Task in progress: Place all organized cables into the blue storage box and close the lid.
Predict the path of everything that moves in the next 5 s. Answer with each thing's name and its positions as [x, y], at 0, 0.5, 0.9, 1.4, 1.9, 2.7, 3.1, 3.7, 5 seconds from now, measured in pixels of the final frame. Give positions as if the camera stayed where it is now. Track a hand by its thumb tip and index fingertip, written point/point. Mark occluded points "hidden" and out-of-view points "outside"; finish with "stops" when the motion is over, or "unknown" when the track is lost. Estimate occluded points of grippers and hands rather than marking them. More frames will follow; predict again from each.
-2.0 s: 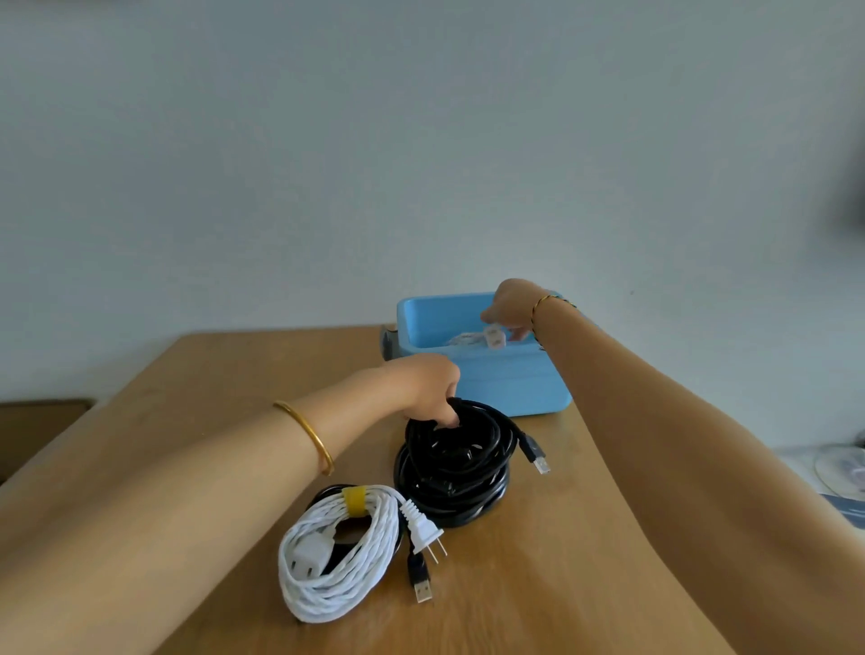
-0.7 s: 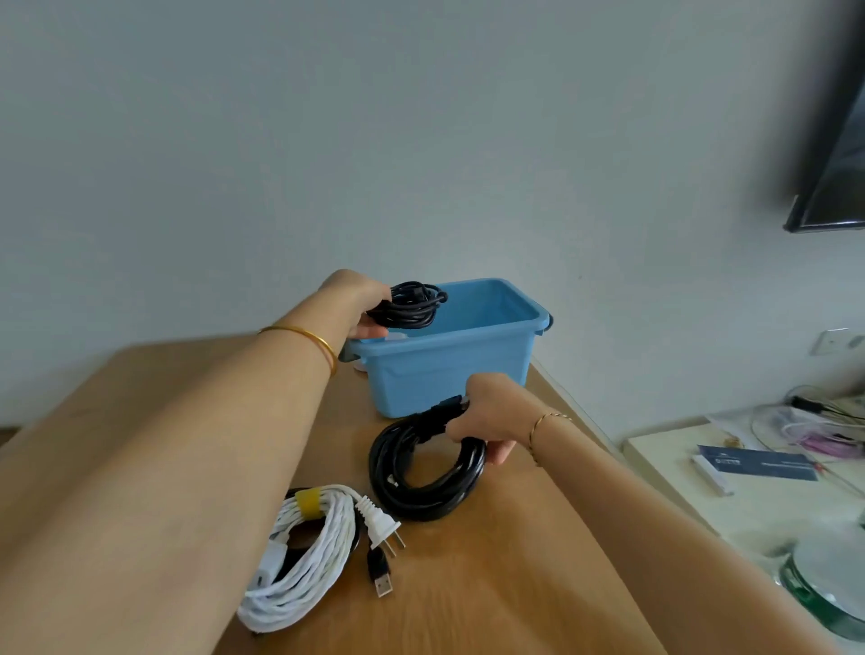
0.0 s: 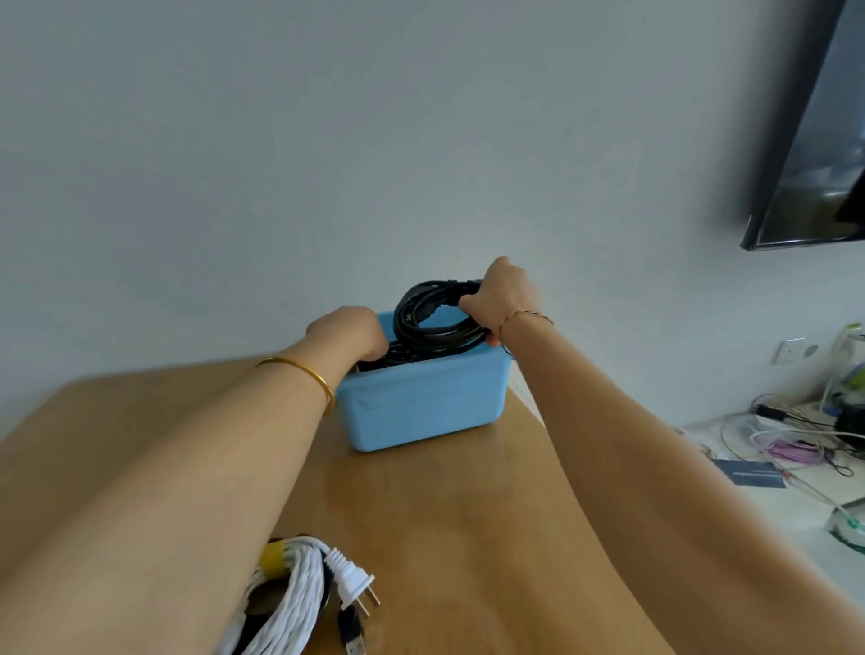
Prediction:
small coiled black cable: [391, 357] [379, 366] [368, 375] stops
thick coiled black cable: [441, 319] [415, 350] [379, 393] stops
coiled white power cord with yellow tie: [286, 597] [286, 597] [261, 616] [284, 602] [293, 617] [356, 348] [381, 325] [408, 325] hidden
coiled black USB extension cable: [277, 594] [277, 594] [277, 594] [265, 595] [264, 602] [330, 347] [332, 343] [318, 339] [260, 305]
blue storage box: [424, 384] [424, 384] [419, 386] [418, 388] [385, 413] stops
left hand: [376, 343]/[361, 351] [320, 345]/[328, 336] [327, 396]/[360, 370] [354, 386]/[347, 375] [303, 421]/[305, 408] [337, 319]/[344, 326] [314, 343]/[331, 346] [285, 340]/[296, 330] [235, 292]/[237, 274]
right hand: [475, 300]/[486, 289] [406, 338]/[409, 345] [247, 564]/[292, 533] [301, 564]/[298, 531] [308, 567]/[301, 523] [370, 338]/[364, 330] [392, 323]/[389, 312] [447, 312]/[444, 323] [281, 284]/[269, 271]

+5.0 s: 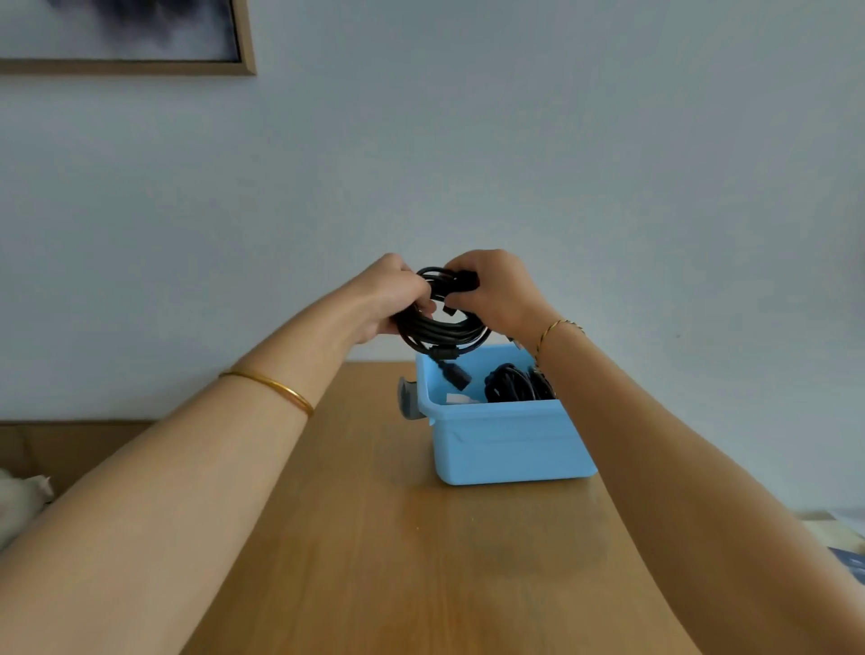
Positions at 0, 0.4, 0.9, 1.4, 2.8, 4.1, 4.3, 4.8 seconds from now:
coiled black USB extension cable: [442, 313] [427, 339] [430, 328] [430, 335] [455, 354] [447, 353] [450, 346] [453, 346]
left hand: [418, 302]/[424, 287] [415, 281]/[414, 298] [435, 282]/[432, 274] [441, 297]/[433, 287] [464, 304]/[468, 300] [444, 302]/[450, 320] [446, 292]/[453, 309] [443, 293]/[456, 306]
right hand: [454, 298]/[443, 287] [429, 314]/[426, 281] [429, 298]/[443, 283] [458, 268]/[443, 285] [474, 267]/[468, 295] [445, 303]/[458, 325] [462, 317]/[451, 336] [457, 310]/[458, 298]

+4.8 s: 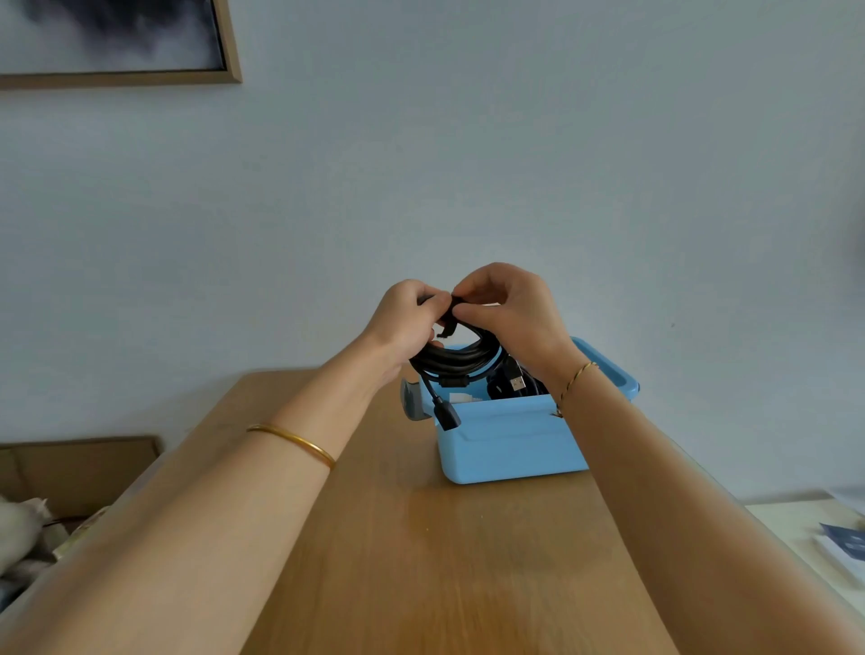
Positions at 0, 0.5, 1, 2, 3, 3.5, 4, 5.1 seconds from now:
coiled black USB extension cable: [456, 344] [457, 347] [465, 346] [482, 334] [458, 399] [455, 398] [455, 398] hidden
left hand: [443, 291]/[457, 304] [454, 287]/[462, 306] [461, 284]/[469, 292] [466, 295]/[474, 295] [476, 370]/[467, 365] [479, 326]/[486, 330] [465, 325]/[471, 332] [432, 369]/[441, 362]
right hand: [458, 308]/[458, 296] [460, 306]/[462, 288] [475, 311]/[474, 275] [474, 320]/[478, 312] [549, 317]/[530, 317] [583, 385]/[576, 376] [581, 370]/[578, 378] [604, 351]/[612, 367]

